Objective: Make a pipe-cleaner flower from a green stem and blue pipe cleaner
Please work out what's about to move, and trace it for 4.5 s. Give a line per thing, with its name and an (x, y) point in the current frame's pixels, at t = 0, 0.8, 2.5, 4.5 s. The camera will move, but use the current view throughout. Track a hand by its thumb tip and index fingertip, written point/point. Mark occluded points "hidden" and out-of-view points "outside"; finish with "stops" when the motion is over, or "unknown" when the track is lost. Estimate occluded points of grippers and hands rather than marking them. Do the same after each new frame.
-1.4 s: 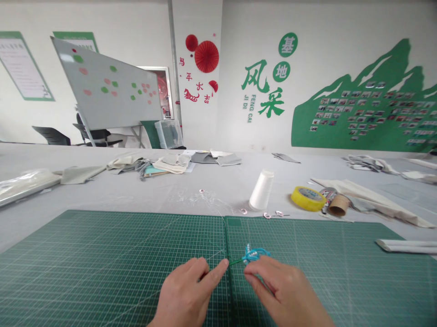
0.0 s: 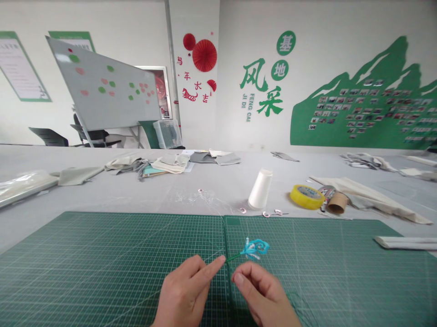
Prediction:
left hand: (205, 274)/(224, 257) (210, 272)/(218, 268) (200, 318)/outside unknown
right hand: (234, 272)/(233, 288) (227, 280)/(232, 293) (238, 287)/(240, 302) (235, 300)/(235, 313)

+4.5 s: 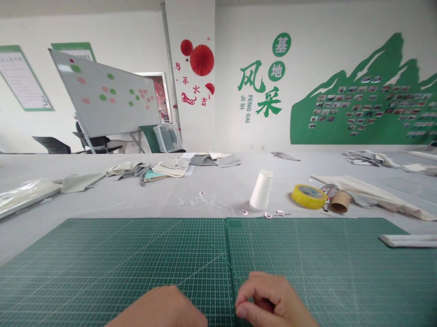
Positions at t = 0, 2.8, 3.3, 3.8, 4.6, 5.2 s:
blue flower with green stem: hidden (240, 294) (244, 266) (249, 273) (251, 273) (249, 263)

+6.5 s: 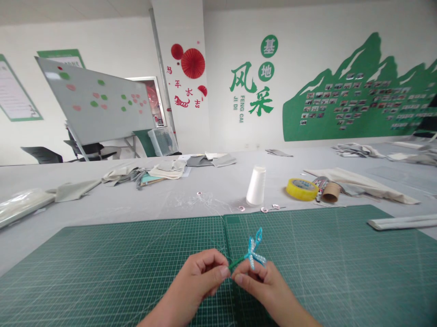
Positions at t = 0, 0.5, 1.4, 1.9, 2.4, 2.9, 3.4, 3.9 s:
blue flower with green stem: (248, 255) (245, 257) (239, 260) (240, 259) (238, 252) (228, 239) (229, 240) (242, 252)
left hand: (232, 269)/(226, 279) outside (212, 267)/(206, 283) (215, 267)/(214, 278) (217, 264)/(211, 277) (208, 249)/(202, 264) (211, 249)/(207, 264) (222, 264)/(219, 279)

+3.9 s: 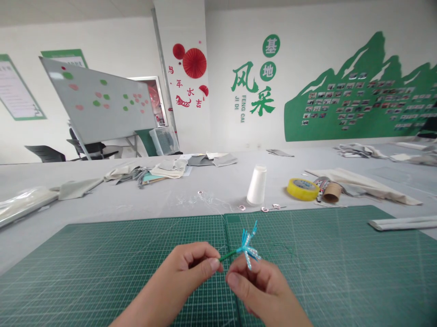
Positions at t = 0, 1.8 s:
left hand: (222, 261)/(220, 276) (217, 262)/(209, 273)
right hand: (227, 275)/(226, 280) (228, 279)/(240, 295)

